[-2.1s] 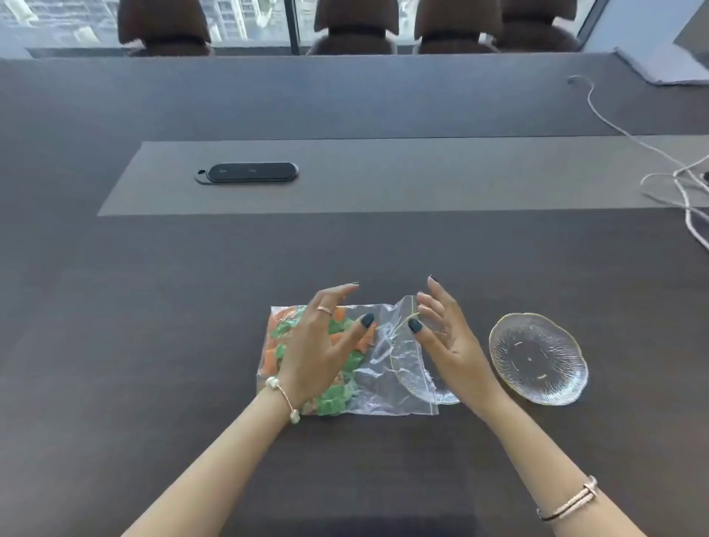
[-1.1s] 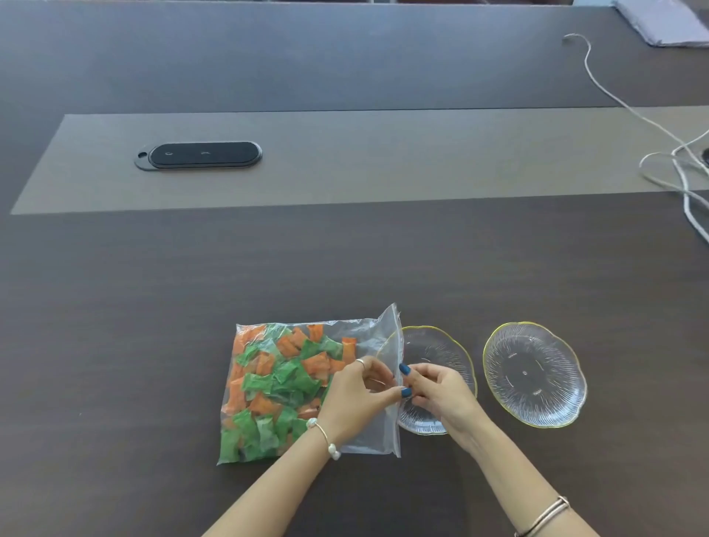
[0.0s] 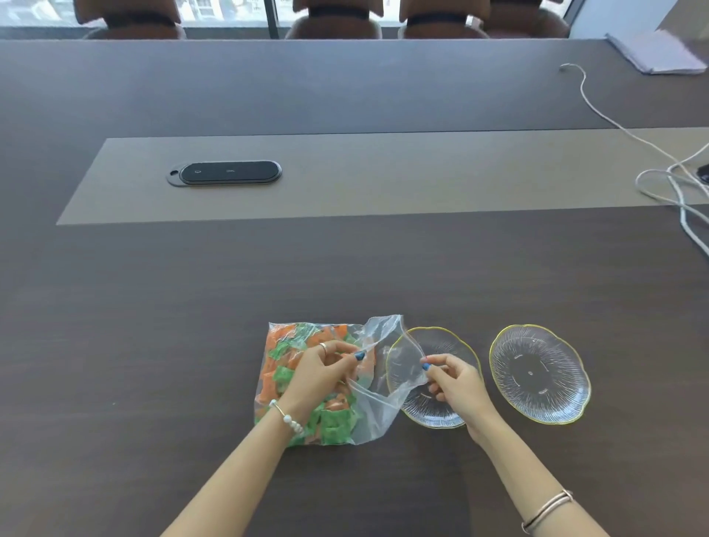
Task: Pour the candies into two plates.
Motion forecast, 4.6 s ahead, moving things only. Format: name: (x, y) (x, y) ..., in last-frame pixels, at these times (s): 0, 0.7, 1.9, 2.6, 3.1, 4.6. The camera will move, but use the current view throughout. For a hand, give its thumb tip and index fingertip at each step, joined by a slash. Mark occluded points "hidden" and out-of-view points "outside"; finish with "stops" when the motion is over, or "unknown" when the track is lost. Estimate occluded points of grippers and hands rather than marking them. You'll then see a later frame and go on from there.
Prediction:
clear plastic zip bag: (332, 383) (348, 385) (363, 377) (394, 365) (354, 365) (536, 359)
left hand: (359, 358)/(364, 354) (282, 363)/(260, 364) (293, 322)/(313, 316) (326, 294)/(342, 280) (261, 309)/(277, 291) (485, 342)/(496, 303)
right hand: (430, 370)/(422, 363) (411, 367)/(430, 350) (450, 347)/(440, 353) (474, 343)/(462, 340) (456, 320)/(440, 319) (614, 331)/(606, 327)

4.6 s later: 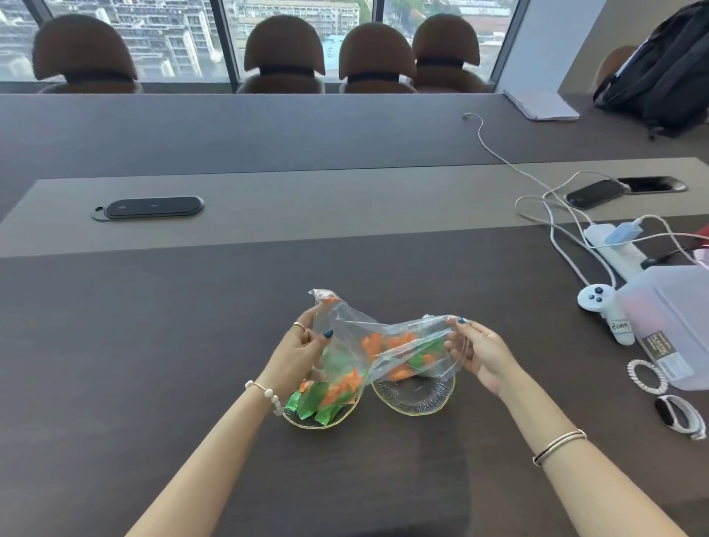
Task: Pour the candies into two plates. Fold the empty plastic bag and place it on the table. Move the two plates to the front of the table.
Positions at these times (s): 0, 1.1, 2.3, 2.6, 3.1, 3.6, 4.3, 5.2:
clear plastic zip bag: (374, 349) (377, 308) (159, 382) (156, 394) (144, 392) (116, 394) stops
gold-rimmed glass plate: (319, 390) (319, 390) (319, 390) (319, 390) (319, 390) (319, 390) (319, 383) (304, 263)
gold-rimmed glass plate: (413, 380) (413, 380) (413, 380) (413, 380) (413, 380) (413, 380) (411, 374) (392, 257)
left hand: (330, 336)/(336, 302) (364, 251)/(380, 232) (30, 405)/(32, 372) (42, 413)/(37, 392) (60, 373)/(22, 362) (268, 379)/(263, 365) (281, 395)/(280, 381) (273, 284)/(273, 271)
right hand: (458, 325)/(450, 322) (438, 324)/(433, 332) (216, 336)/(209, 334) (204, 358)/(208, 360) (190, 353)/(209, 347) (333, 358)/(340, 351) (447, 385)/(454, 366) (424, 271)/(426, 260)

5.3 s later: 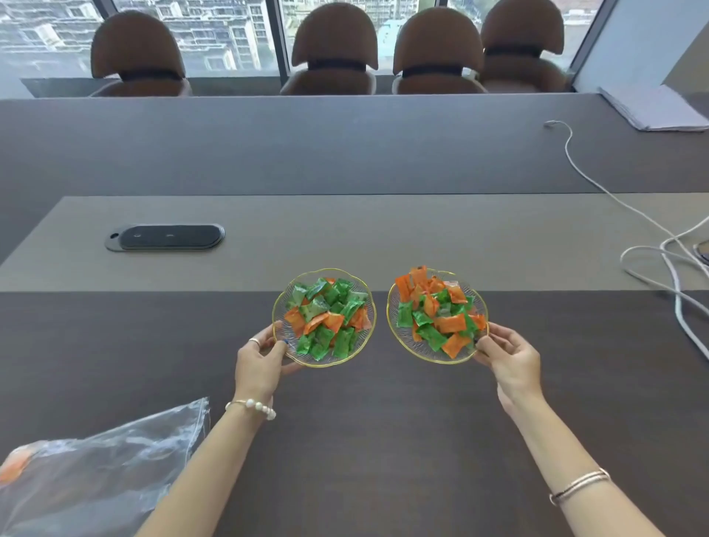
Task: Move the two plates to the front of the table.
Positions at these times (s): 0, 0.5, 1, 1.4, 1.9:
gold-rimmed glass plate: (323, 318) (327, 253) (326, 230) (324, 233) (324, 227)
gold-rimmed glass plate: (438, 317) (410, 250) (399, 225) (394, 231) (394, 226)
left hand: (285, 343)/(287, 324) (300, 272)/(303, 260) (303, 247)/(307, 240) (302, 250)/(308, 242) (296, 222)/(278, 221)
right hand: (479, 340)/(483, 327) (442, 267)/(447, 259) (427, 240)/(432, 234) (420, 244)/(425, 239) (452, 213)/(463, 213)

